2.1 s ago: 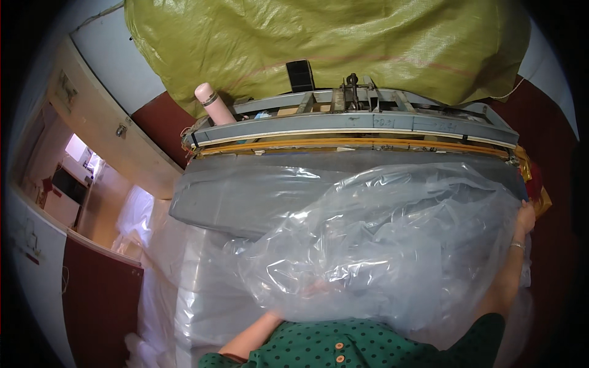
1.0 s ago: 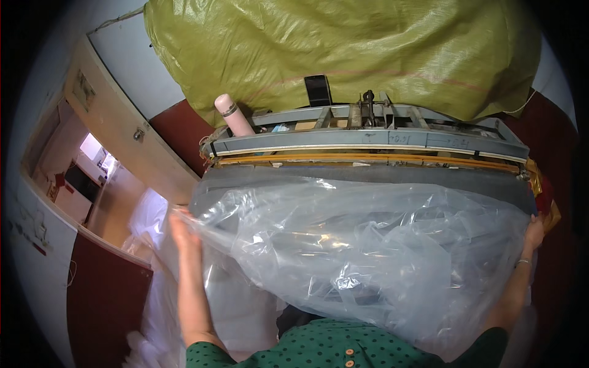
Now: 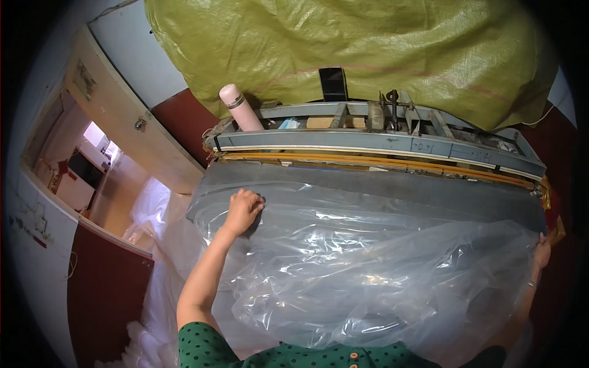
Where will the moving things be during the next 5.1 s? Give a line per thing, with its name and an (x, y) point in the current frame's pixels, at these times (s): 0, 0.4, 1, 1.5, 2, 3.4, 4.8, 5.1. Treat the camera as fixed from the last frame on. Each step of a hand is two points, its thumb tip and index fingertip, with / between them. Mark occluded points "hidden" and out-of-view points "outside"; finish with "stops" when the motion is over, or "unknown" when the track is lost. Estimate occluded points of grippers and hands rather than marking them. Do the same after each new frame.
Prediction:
clear plastic sheet: (368, 271) (372, 269) (395, 259) (397, 244) (390, 237) (416, 266) (389, 284) (391, 286)
left hand: (262, 206)/(259, 201) (275, 184)/(272, 183) (233, 161)/(235, 164) (236, 159)/(237, 164) (233, 158)/(232, 161) (302, 308)/(309, 282) (193, 247)/(208, 235) (266, 285)/(272, 284)
right hand: (543, 233)/(543, 241) (549, 243)/(547, 246) (551, 208)/(549, 214) (526, 185)/(526, 190) (530, 189)/(531, 190) (535, 246)/(537, 248) (541, 238)/(542, 240) (541, 235)/(542, 237)

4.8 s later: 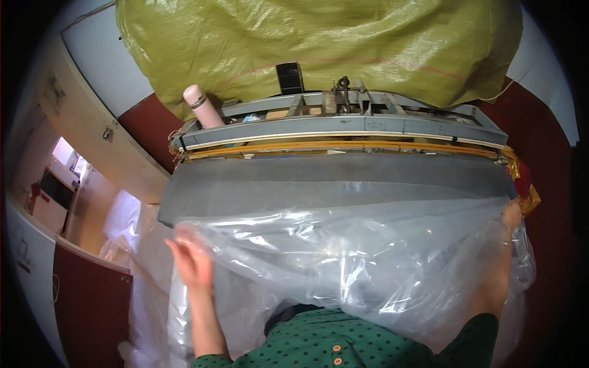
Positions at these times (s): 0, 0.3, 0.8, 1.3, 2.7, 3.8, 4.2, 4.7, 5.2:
clear plastic sheet: (359, 258) (365, 262) (333, 250) (341, 267) (347, 257) (355, 223) (354, 223) (351, 223) (350, 241)
left hand: (165, 244)/(177, 230) (241, 278)/(246, 276) (130, 181)/(127, 178) (210, 230)/(207, 220) (220, 193)/(218, 189) (196, 159)/(197, 163) (196, 159)/(194, 163) (198, 159)/(198, 161) (172, 195)/(174, 195)
right hand: (512, 201)/(513, 203) (512, 198)/(513, 200) (515, 199)/(516, 201) (515, 198)/(516, 199) (527, 206)/(526, 204) (492, 156)/(493, 160) (492, 156)/(495, 159) (491, 158)/(497, 156) (406, 292)/(403, 262)

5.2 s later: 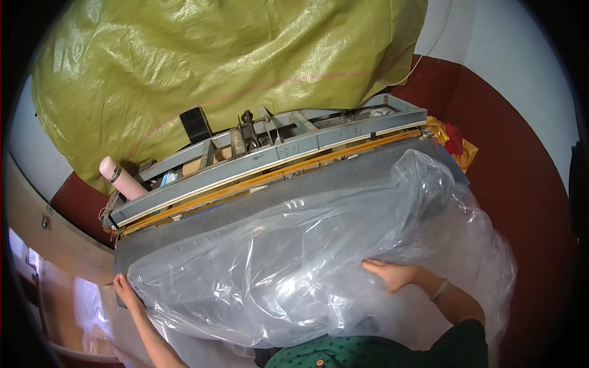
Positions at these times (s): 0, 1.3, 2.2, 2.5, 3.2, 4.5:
clear plastic sheet: (304, 267) (417, 276) stops
clear plastic sheet: hidden (201, 346) (200, 360) (196, 366) (218, 353) (220, 328)
left hand: (121, 275)/(122, 275) (118, 288)/(118, 285) outside (254, 365)/(254, 364) (237, 322)/(230, 315) (121, 342)/(121, 343)
right hand: (379, 290)/(364, 265) (508, 227)/(518, 217) (296, 303)/(288, 294) (252, 328)/(236, 315) (267, 319)/(277, 311) (408, 169)/(412, 164)

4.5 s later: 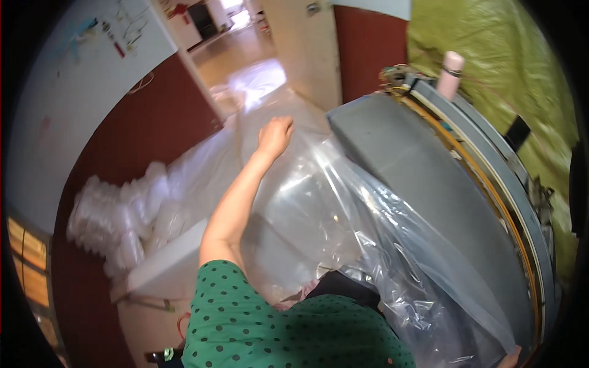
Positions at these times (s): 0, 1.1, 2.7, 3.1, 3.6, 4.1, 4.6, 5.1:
clear plastic sheet: (364, 230) (334, 215) (437, 222) (425, 258) (467, 280) (449, 259) (429, 229) (367, 197)
left hand: (291, 126)/(289, 127) (302, 173)/(299, 173) (404, 78)/(400, 66) (405, 128)/(402, 125) (386, 121)/(384, 110) (363, 100)/(363, 90) (334, 110)/(331, 97) (204, 237)/(196, 235)
right hand: (517, 345)/(519, 346) (522, 276)/(524, 277) outside outside unknown

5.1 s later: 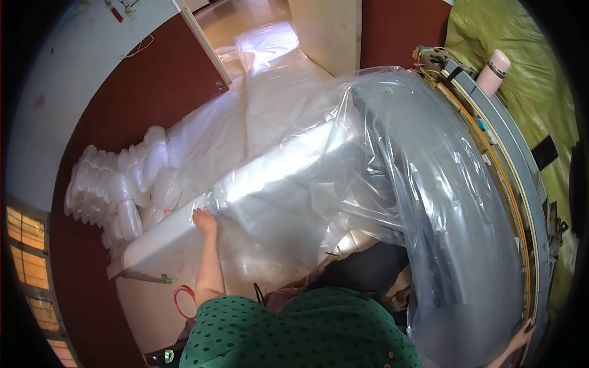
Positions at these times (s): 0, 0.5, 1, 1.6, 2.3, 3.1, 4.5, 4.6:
clear plastic sheet: (387, 184) (388, 183) (365, 181) (405, 188) (497, 305) (476, 354) (473, 328) (473, 327)
left hand: (206, 209)/(198, 206) (206, 208)/(204, 207) (158, 207)/(159, 206) (486, 205)/(510, 199) (570, 188)/(573, 193) (498, 225)/(492, 221) (476, 212)/(469, 206) (476, 212)/(469, 207)
right hand: (530, 321)/(536, 325) (529, 319)/(537, 317) (527, 308)/(534, 304) (431, 255)/(444, 223) (482, 345)/(497, 341) unknown

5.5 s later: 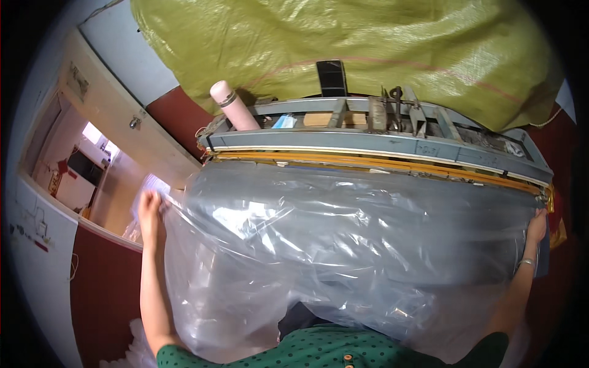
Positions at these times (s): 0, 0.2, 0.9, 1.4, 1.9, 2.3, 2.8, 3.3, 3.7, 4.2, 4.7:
clear plastic sheet: (327, 253) (328, 243) (350, 253) (383, 240) (382, 237) (380, 238) (381, 236) (380, 238) (374, 236) (347, 244) (312, 280)
left hand: (156, 193)/(159, 196) (198, 164)/(194, 165) (244, 176)/(240, 172) (200, 152)/(206, 153) (215, 154)/(216, 159) (213, 155)/(215, 158) (212, 157)/(213, 158) (211, 157)/(210, 157) (199, 164)/(197, 164) (218, 182)/(220, 189) (196, 231)/(201, 235)
right hand: (539, 209)/(542, 211) (540, 213)/(542, 213) (555, 248)/(554, 248) (562, 220)/(562, 224) (536, 192)/(534, 198) (536, 192)/(534, 193) (533, 192)/(537, 191) (537, 196)/(540, 197) (539, 193)/(537, 192) (554, 229)/(558, 224) (288, 204)/(292, 187)

